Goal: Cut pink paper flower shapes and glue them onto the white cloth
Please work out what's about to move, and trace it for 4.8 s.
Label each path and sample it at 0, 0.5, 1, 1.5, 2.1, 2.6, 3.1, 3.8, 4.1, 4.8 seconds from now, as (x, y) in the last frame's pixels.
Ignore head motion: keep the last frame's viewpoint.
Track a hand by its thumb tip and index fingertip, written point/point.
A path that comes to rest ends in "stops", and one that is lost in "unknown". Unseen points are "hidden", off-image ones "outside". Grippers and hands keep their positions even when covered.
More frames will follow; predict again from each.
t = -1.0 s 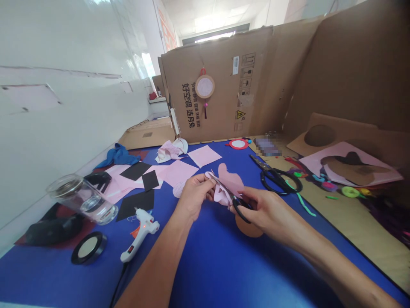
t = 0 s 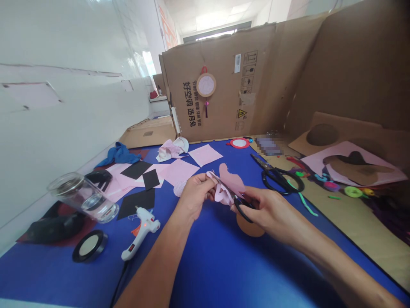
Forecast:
pink paper flower cutout: (225, 185) (225, 187) (227, 188) (225, 189) (225, 190) (225, 191) stops
right hand: (234, 204)/(239, 211) (235, 204)/(238, 211) (236, 205)/(229, 201) (235, 205)/(225, 199) (235, 205)/(226, 200) (233, 206)/(226, 200) (235, 206)/(225, 200) (230, 207)/(223, 201) stops

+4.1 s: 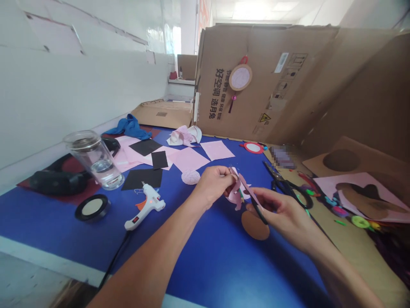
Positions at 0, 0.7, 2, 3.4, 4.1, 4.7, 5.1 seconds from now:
left hand: (234, 179)/(233, 183) (235, 180)/(235, 186) (236, 180)/(235, 186) (236, 180)/(235, 186) (236, 180)/(235, 185) (229, 175)/(229, 179) (228, 170)/(226, 176)

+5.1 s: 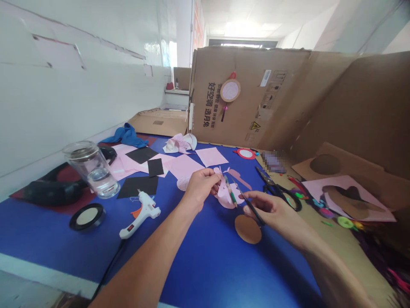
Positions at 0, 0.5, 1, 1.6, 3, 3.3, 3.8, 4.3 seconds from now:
pink paper flower cutout: (229, 188) (227, 189) (231, 190) (233, 196) (242, 212) (239, 212) (231, 195) (233, 194)
small black-handled scissors: (247, 201) (254, 206) (255, 187) (262, 197) hidden hidden (274, 204) hidden
left hand: (221, 176)/(219, 182) (219, 173)/(214, 178) (222, 174)/(216, 176) (229, 183)/(222, 182) (245, 195)/(236, 195) (245, 194)/(234, 196) (233, 181)/(224, 187) (231, 182)/(228, 187)
right hand: (239, 208)/(237, 200) (248, 213)/(240, 204) (247, 192)/(246, 182) (263, 205)/(261, 199) (249, 197)/(243, 192) (245, 195)/(241, 192) (230, 206)/(233, 190) (243, 197)/(240, 198)

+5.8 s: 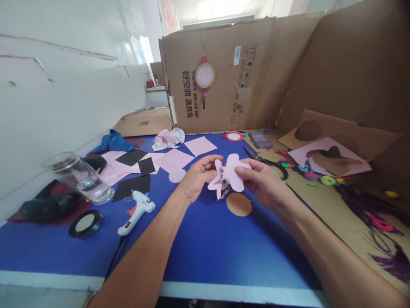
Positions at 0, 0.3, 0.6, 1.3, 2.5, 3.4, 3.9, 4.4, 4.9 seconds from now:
pink paper flower cutout: (229, 175) (229, 174) (230, 174) (224, 178) (224, 191) (233, 185) (230, 188) (229, 185) (223, 180)
left hand: (221, 175)/(223, 160) (221, 174)/(224, 160) (220, 172)/(222, 157) (219, 172)/(216, 157) (227, 179)/(226, 165) (231, 177)/(227, 174) (232, 178)/(225, 179) (230, 177)/(222, 179) (222, 173)/(216, 173)
right hand: (235, 168)/(236, 169) (236, 167)/(236, 168) (236, 168)/(234, 168) (225, 179)/(230, 176) (226, 174)/(229, 178) (233, 167)/(236, 173) (230, 170)/(232, 174) (238, 166)/(237, 168) (265, 170)/(262, 164)

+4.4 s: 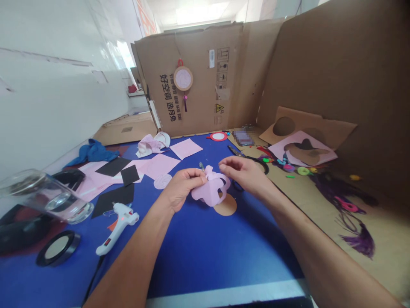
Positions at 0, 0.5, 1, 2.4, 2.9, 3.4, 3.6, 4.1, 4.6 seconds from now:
pink paper flower cutout: (211, 187) (205, 183) (200, 181) (197, 179) (199, 176) (195, 176) stops
small black-handled scissors: hidden (236, 176) (235, 176) (239, 186) (179, 202) (207, 181) (221, 167) stops
left hand: (210, 180)/(205, 182) (203, 176)/(199, 177) (198, 172)/(194, 174) (191, 172)/(190, 171) (193, 169)/(189, 172) (189, 166)/(187, 169) (190, 167)/(188, 170) (191, 165)/(190, 169) (194, 164)/(192, 169)
right hand: (220, 167)/(220, 169) (247, 168)/(245, 162) (236, 179)/(238, 175) (246, 194)/(241, 186) (179, 219)/(174, 206) (205, 193)/(202, 179) (225, 176)/(220, 164) stops

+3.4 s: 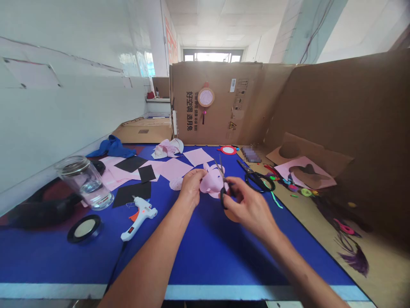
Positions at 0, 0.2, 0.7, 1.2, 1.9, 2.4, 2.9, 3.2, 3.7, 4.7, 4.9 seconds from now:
pink paper flower cutout: (213, 181) (214, 182) (215, 183) (215, 182) (218, 182) (217, 184) (218, 185) stops
small black-handled scissors: (224, 187) (236, 177) (235, 178) (234, 177) (233, 178) (233, 179) (232, 180) stops
left hand: (209, 172)/(206, 174) (210, 172)/(207, 175) (212, 171)/(210, 174) (215, 170)/(212, 175) (218, 172)/(213, 176) (218, 172)/(214, 173) (223, 174)/(218, 178) stops
right hand: (223, 196)/(220, 185) (240, 185)/(236, 174) (243, 185)/(237, 174) (241, 183)/(235, 173) (241, 183)/(235, 173) (241, 185)/(236, 176) (240, 185)/(234, 176) (239, 185)/(234, 176) (240, 187)/(234, 177) (238, 188)/(233, 178) (237, 189)/(232, 179)

